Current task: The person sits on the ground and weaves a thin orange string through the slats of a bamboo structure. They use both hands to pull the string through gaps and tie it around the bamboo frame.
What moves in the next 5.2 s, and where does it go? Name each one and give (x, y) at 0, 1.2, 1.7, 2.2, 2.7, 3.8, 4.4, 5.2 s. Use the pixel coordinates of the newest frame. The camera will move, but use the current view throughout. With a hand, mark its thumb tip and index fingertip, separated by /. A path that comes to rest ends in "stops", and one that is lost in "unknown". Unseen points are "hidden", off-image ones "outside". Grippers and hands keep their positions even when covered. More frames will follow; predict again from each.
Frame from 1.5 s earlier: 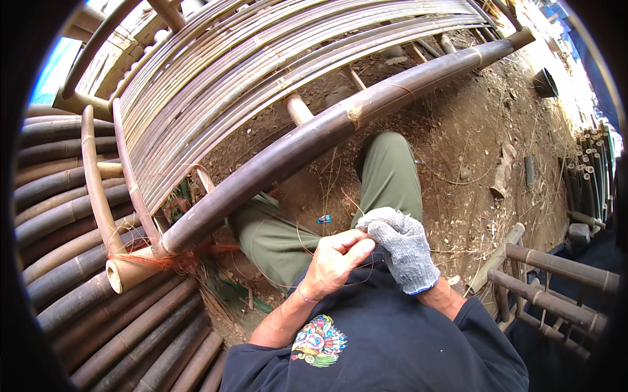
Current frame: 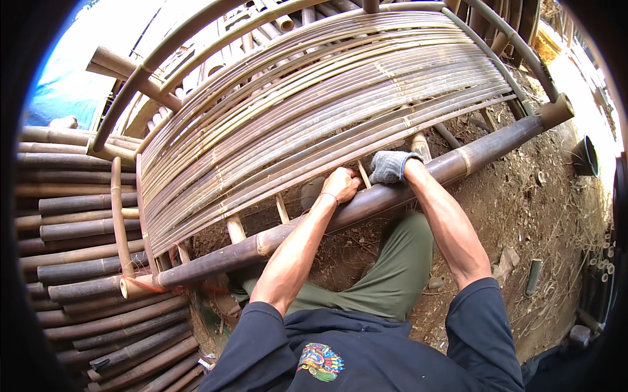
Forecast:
thin orange string: (361, 180) (363, 184) (369, 187) (370, 185) (371, 187) (369, 181) (368, 188) (452, 186)
left hand: (360, 180)/(360, 180) (362, 186)/(359, 186) (366, 188)/(366, 192) (364, 191)/(360, 190) (357, 197)/(361, 197) (367, 185)/(365, 182) (363, 189)/(365, 188) (206, 190)/(208, 206)
right hand: (374, 179)/(376, 177) (369, 189)/(368, 183) (388, 189)/(377, 165) (378, 188)/(378, 184) (383, 184)/(387, 180) (373, 184)/(377, 182) (372, 186)/(376, 182) (582, 141)/(576, 131)

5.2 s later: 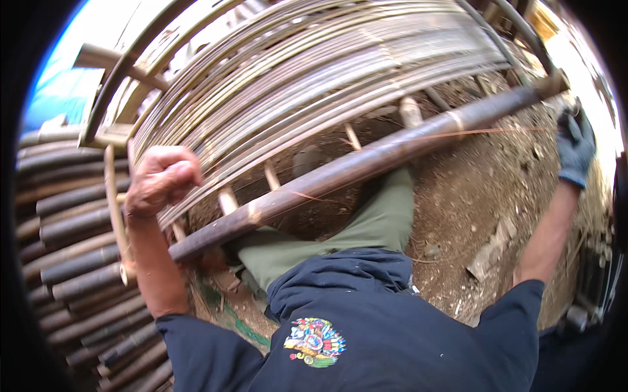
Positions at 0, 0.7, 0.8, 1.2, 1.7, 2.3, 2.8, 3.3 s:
thin orange string: (432, 136) (415, 156) (415, 156) (415, 156) (401, 151) (405, 154) (333, 236) (348, 279)
left hand: (187, 162)/(192, 178) (331, 185)/(337, 173) (360, 194)/(367, 180) (377, 225)/(383, 216) (299, 250)/(303, 245) (320, 205)/(334, 186) (421, 349)/(481, 289) outside
right hand: (581, 110)/(575, 99) (425, 230)/(422, 220) (426, 230)/(426, 225) (450, 225)/(453, 222) (397, 191)/(397, 189) (535, 232)/(535, 227) (544, 359)/(563, 337) unknown

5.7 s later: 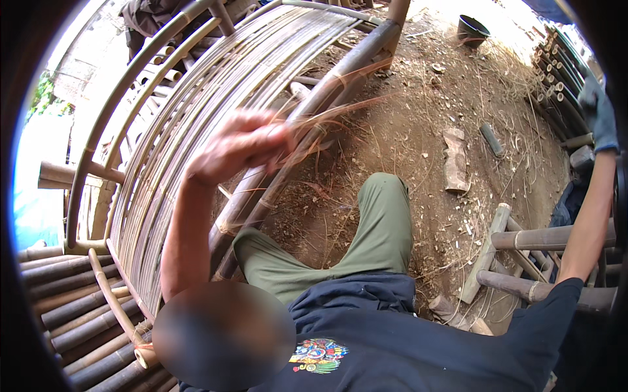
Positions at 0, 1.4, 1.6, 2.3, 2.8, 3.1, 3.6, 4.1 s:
thin orange string: (339, 111) (315, 220) (284, 208) (359, 216) (350, 231) (332, 223) (306, 212) (310, 239)
left hand: (283, 131)/(284, 149) (229, 232)/(230, 237) (240, 228)/(240, 231) (230, 233)/(214, 210) (338, 213)/(347, 207) (290, 212)/(302, 217) (228, 198)/(230, 213) (157, 280)/(161, 290)
right hand: (588, 73)/(580, 65) (563, 175)/(564, 177) (502, 168)/(504, 154) (423, 209)/(409, 205) (362, 251)/(355, 234) (402, 210)/(374, 207) (424, 208)/(421, 210) (472, 168)/(471, 165)

